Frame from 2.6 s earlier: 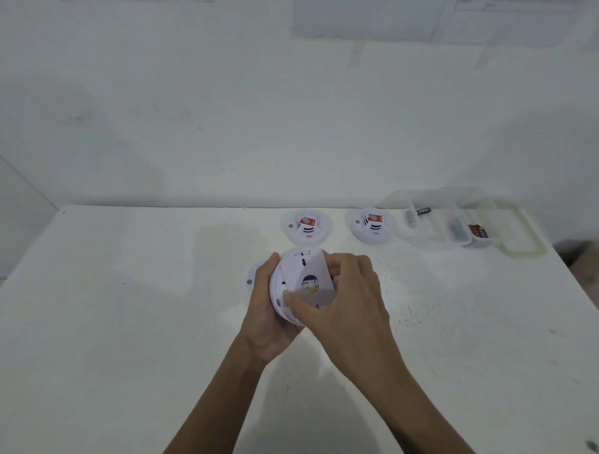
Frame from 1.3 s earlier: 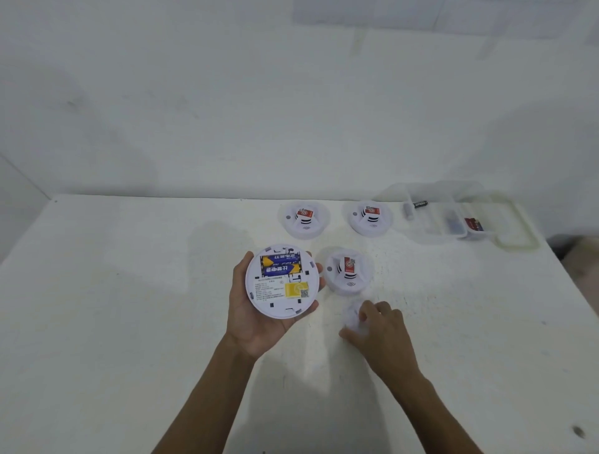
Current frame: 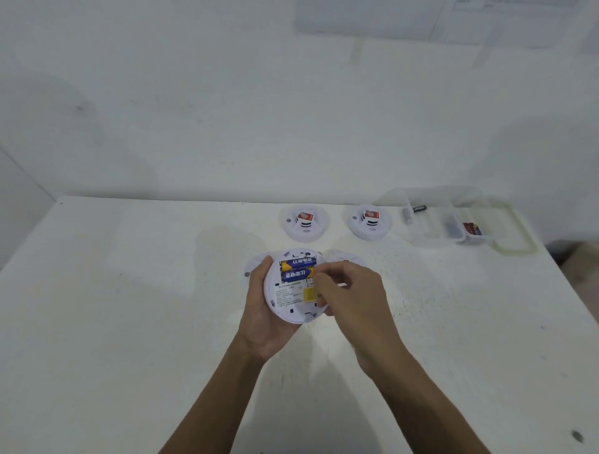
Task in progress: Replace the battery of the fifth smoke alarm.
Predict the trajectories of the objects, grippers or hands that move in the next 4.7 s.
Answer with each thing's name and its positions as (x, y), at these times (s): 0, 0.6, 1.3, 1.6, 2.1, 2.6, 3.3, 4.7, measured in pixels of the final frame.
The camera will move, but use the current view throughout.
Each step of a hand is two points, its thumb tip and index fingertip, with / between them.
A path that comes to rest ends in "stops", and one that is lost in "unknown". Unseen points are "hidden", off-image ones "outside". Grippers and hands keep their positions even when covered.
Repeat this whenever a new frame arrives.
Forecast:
white round smoke alarm: (298, 286) (295, 284) (302, 289) (312, 295) (353, 292) (408, 284) (426, 273) (414, 269)
pair of blue and yellow batteries: (298, 270) (298, 268) (316, 258) (322, 260) (365, 267) (468, 235) hidden (478, 228)
left hand: (274, 273)/(306, 253) (274, 273)/(308, 260) (282, 263)/(313, 256) (293, 256)/(321, 253) (335, 261)/(365, 257) (398, 256)/(424, 263) (415, 246)/(444, 254) (402, 244)/(430, 249)
right hand: (319, 272)/(314, 265) (307, 258)/(319, 266) (302, 268)/(289, 265) (310, 279)/(299, 273) (356, 267)/(363, 259) (459, 231)/(462, 225) (480, 223)/(478, 219) (407, 213)/(405, 204)

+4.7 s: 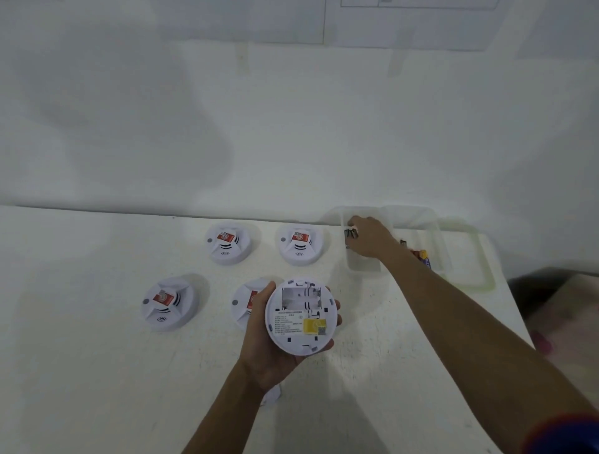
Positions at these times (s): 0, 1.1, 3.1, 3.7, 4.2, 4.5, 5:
white round smoke alarm: (301, 316) (285, 332) (160, 324) (171, 317) (169, 313) (160, 315) (149, 316)
black AA battery: (354, 232) (340, 243) (161, 294) (172, 292) (172, 287) (163, 289) (151, 289)
black AA battery: (347, 238) (363, 266) hidden (138, 306) (142, 301) (137, 302) (126, 305)
left hand: (288, 287)/(331, 291) (268, 305)/(315, 306) (136, 291)/(176, 281) (154, 291)/(193, 280) (147, 289)/(192, 281) (145, 289)/(190, 279) (136, 288)/(181, 277)
right hand: (347, 237)/(349, 225) (349, 248)/(346, 244) (171, 352)/(142, 298) (148, 313)/(121, 295) (159, 307)/(167, 300) (157, 309)/(176, 302) (149, 312)/(163, 303)

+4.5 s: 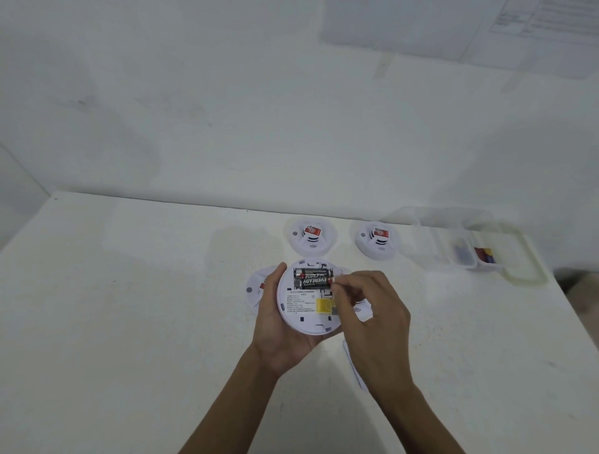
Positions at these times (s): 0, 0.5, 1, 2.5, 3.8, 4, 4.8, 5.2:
white round smoke alarm: (312, 297) (308, 297) (305, 299) (311, 302) (315, 299) (316, 299) (322, 294) (341, 295)
white mounting plate: (355, 367) (355, 367) (355, 367) (345, 297) (321, 293) (322, 294) hidden hidden
left hand: (296, 273)/(335, 264) (293, 271)/(335, 262) (294, 273)/(335, 271) (291, 281)/(320, 271) (291, 271)/(316, 269) (300, 287)/(315, 267) (316, 276)/(324, 268) (314, 285)/(320, 266)
right hand: (335, 288)/(340, 283) (334, 290)/(331, 284) (354, 301)/(343, 292) (323, 305)/(349, 290) (296, 297)/(320, 275) (300, 292)/(328, 271) (323, 304)/(329, 274) (358, 284)/(350, 276)

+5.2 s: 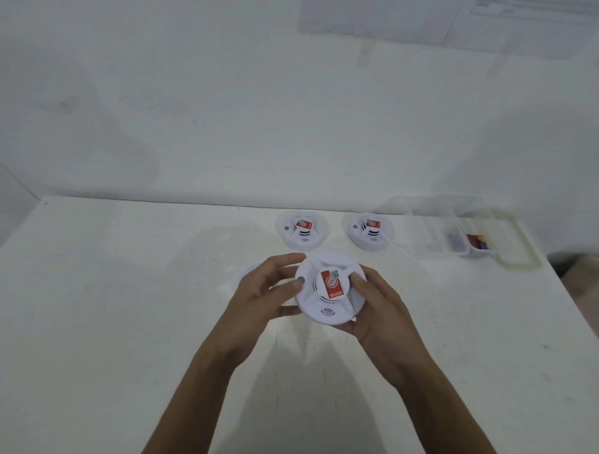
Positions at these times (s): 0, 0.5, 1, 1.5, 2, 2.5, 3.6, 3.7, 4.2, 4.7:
white round smoke alarm: (329, 286) (322, 291) (320, 294) stops
left hand: (302, 277)/(307, 258) (297, 285)/(304, 262) (295, 284)/(302, 265) (292, 288)/(302, 268) (292, 290)/(303, 267) (296, 300)/(304, 268) (291, 298)/(303, 268) stops
right hand: (345, 275)/(340, 267) (348, 276)/(332, 268) (349, 278)/(324, 269) (347, 278)/(326, 268) (351, 279)/(324, 267) (351, 279)/(325, 267) (348, 281)/(329, 268) stops

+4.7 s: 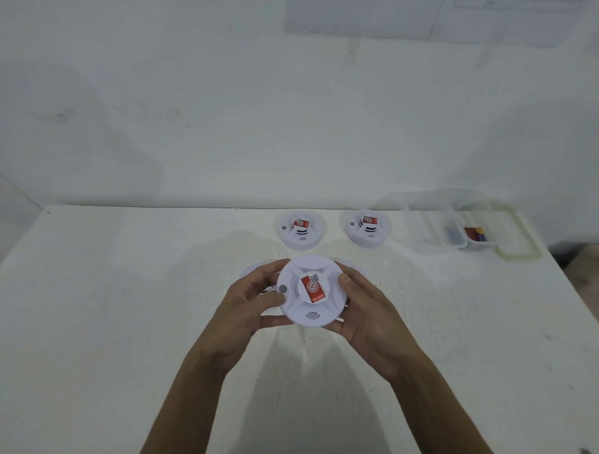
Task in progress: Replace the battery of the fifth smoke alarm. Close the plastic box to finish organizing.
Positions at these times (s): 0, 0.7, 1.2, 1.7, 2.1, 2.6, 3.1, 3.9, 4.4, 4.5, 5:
white round smoke alarm: (312, 290) (309, 289) (284, 270) (247, 245) (227, 230) stops
clear lid with green rim: (509, 233) (509, 233) (509, 233) (509, 233) (509, 233) (509, 233) (509, 233) (509, 233) (509, 233) (510, 234) (528, 250)
left hand: (287, 293)/(297, 265) (283, 291)/(294, 264) (256, 274)/(257, 252) (220, 248)/(223, 233) (201, 235)/(203, 223) (205, 237)/(205, 225) (234, 239)/(237, 227) (418, 249)/(421, 239) (447, 239)/(422, 242) (446, 242)/(426, 243) (432, 243)/(419, 243)
right hand: (340, 280)/(326, 266) (336, 280)/(324, 268) (318, 270)/(312, 266) (278, 245)/(269, 242) (248, 231)/(240, 230) (247, 233)/(243, 226) (305, 239)/(296, 233) (532, 243)/(523, 236) (538, 254)/(539, 271) (537, 261)/(538, 272) (554, 277)/(551, 274)

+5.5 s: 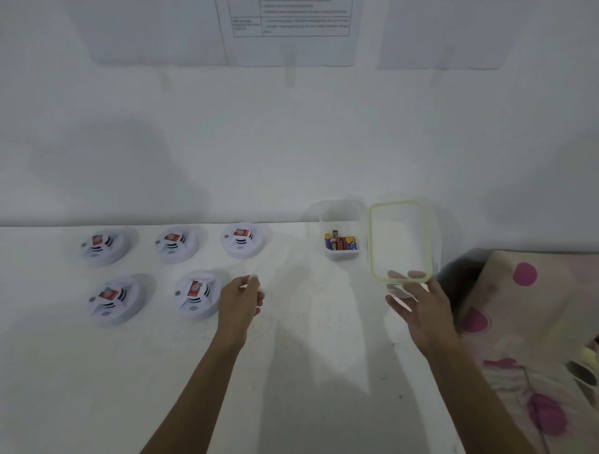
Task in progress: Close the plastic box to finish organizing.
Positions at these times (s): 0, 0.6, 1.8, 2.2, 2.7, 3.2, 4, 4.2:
clear plastic box: (276, 264) (297, 329) (292, 335) (290, 336) (291, 335) (291, 335) (292, 341) (292, 341)
clear lid with green rim: (400, 242) (312, 311) (292, 327) (291, 329) (292, 330) (292, 330) (293, 338) (293, 339)
left hand: (254, 276)/(259, 282) (248, 302)/(260, 302) (240, 319)/(244, 308) (240, 322)/(236, 312) (246, 327)/(243, 321) (252, 329)/(244, 320) (261, 333)/(255, 321) (263, 335)/(257, 325)
right hand: (403, 282)/(409, 274) (355, 325)/(347, 303) (345, 346)/(322, 318) (325, 334)/(330, 316) (325, 333)/(336, 315) (327, 330)/(336, 311) (317, 331)/(323, 322) (314, 333)/(315, 328)

